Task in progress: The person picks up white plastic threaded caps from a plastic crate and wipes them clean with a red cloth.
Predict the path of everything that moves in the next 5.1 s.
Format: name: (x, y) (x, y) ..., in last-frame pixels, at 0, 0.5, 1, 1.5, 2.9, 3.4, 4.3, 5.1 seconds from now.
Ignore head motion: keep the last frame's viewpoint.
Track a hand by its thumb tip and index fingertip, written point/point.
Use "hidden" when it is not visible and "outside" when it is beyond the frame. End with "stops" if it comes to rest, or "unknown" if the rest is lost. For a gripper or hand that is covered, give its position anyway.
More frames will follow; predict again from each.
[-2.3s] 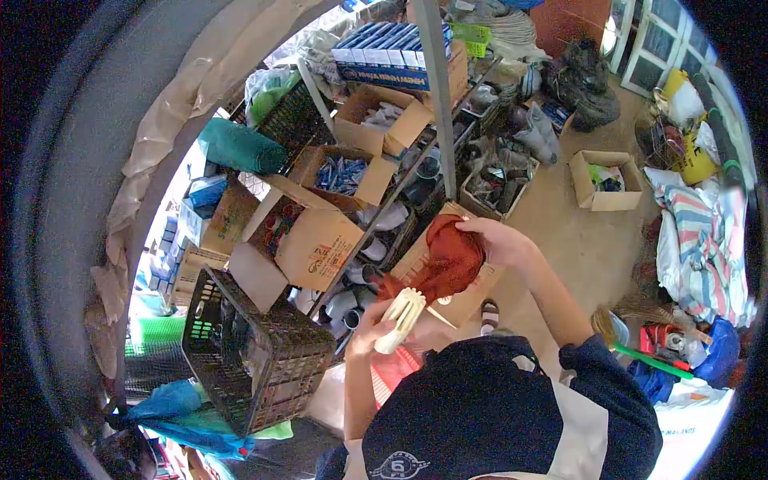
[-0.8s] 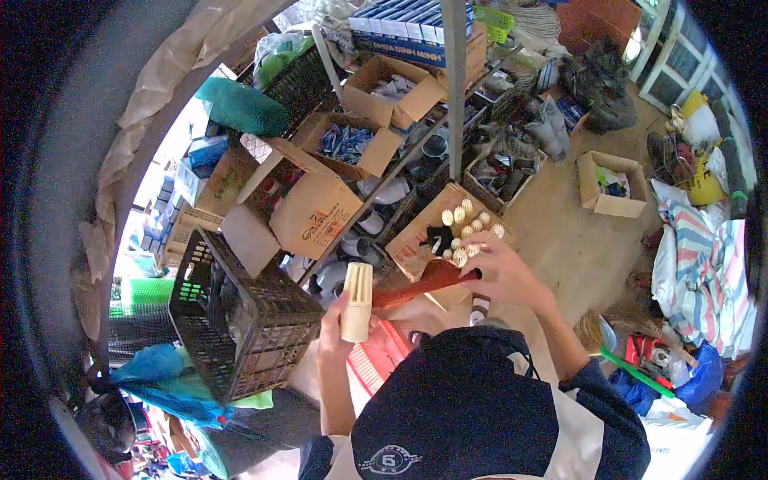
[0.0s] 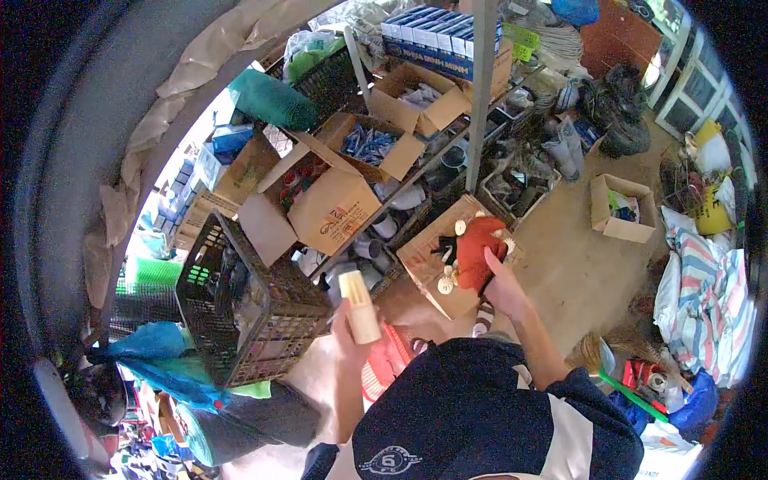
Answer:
cream slotted plastic threaded cap: (359, 307) hidden hidden hidden (406, 291) (397, 308) (381, 281) (401, 289)
red cloth: (479, 250) (403, 310) (429, 334) (427, 327) (389, 318) (429, 311) (403, 309) (419, 287)
left hand: (343, 300)/(363, 290) (407, 310)/(424, 299) (401, 312)/(419, 302) (390, 299)/(410, 288) (381, 303)/(419, 287) (376, 306)/(404, 290) (370, 292)/(380, 269) (389, 290)/(401, 265)
right hand: (489, 246)/(467, 245) (415, 349)/(400, 320) (430, 314)/(416, 285) (438, 303)/(427, 294) (422, 328)/(413, 294) (452, 316)/(453, 287) (394, 342)/(393, 291) (413, 292)/(407, 247)

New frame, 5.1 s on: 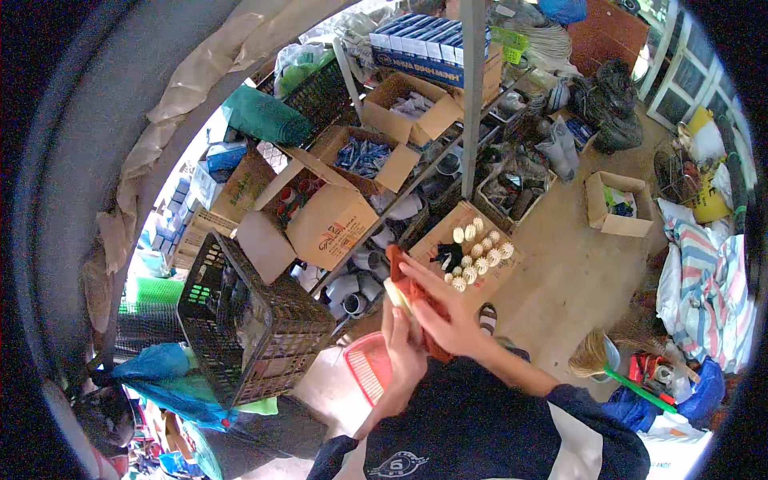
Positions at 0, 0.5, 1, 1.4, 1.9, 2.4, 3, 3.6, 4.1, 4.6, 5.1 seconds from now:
cream slotted plastic threaded cap: (402, 305) (358, 301) (323, 354) (295, 374) (295, 383) (309, 376) (362, 364) (337, 362) (350, 356) (374, 354) (355, 338)
red cloth: (420, 302) (374, 314) (339, 369) (302, 385) (309, 402) (372, 389) (358, 351) (360, 370) (351, 344) (361, 318) (395, 349)
left hand: (391, 306)/(401, 280) (349, 309)/(363, 286) (300, 355)/(306, 333) (281, 374)/(290, 355) (288, 391)/(303, 366) (278, 379)/(306, 358) (339, 366)/(353, 346) (308, 361)/(317, 338) (332, 351)/(339, 333) (344, 350)/(354, 331) (339, 332)/(346, 315)
right hand: (414, 308)/(406, 264) (373, 342)/(368, 287) (344, 380)/(320, 346) (310, 406)/(286, 368) (311, 406)/(285, 386) (347, 373)/(348, 363) (336, 351)/(339, 336) (341, 363)/(345, 351) (326, 342)/(339, 334) (346, 313)/(354, 304) (379, 343)/(383, 330)

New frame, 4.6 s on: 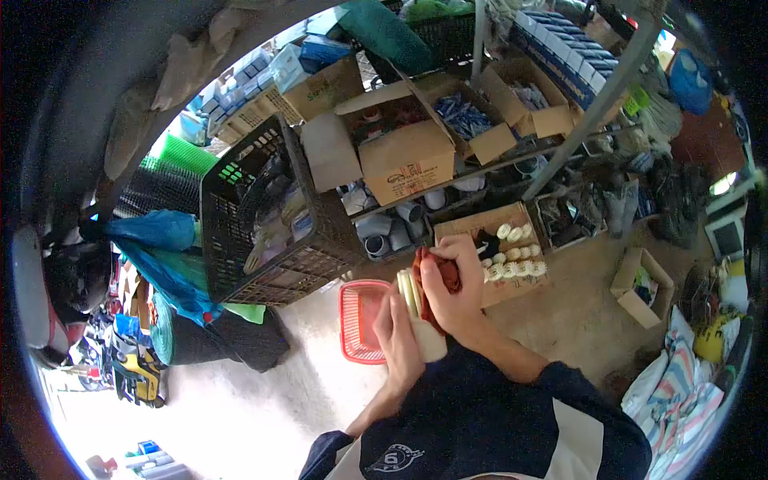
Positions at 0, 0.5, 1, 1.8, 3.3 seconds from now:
cream slotted plastic threaded cap: (419, 316) (415, 293) (465, 307) (467, 307) (461, 333)
red cloth: (438, 277) (453, 322) (512, 289) (524, 291) (492, 304)
left hand: (392, 299)/(407, 283) (405, 280)/(413, 264) (443, 285)/(458, 271) (437, 279)/(464, 272) (473, 330)/(466, 315)
right hand: (424, 264)/(437, 260) (440, 309)/(450, 298) (492, 275)/(504, 270) (501, 278)/(512, 274) (472, 300)/(489, 294)

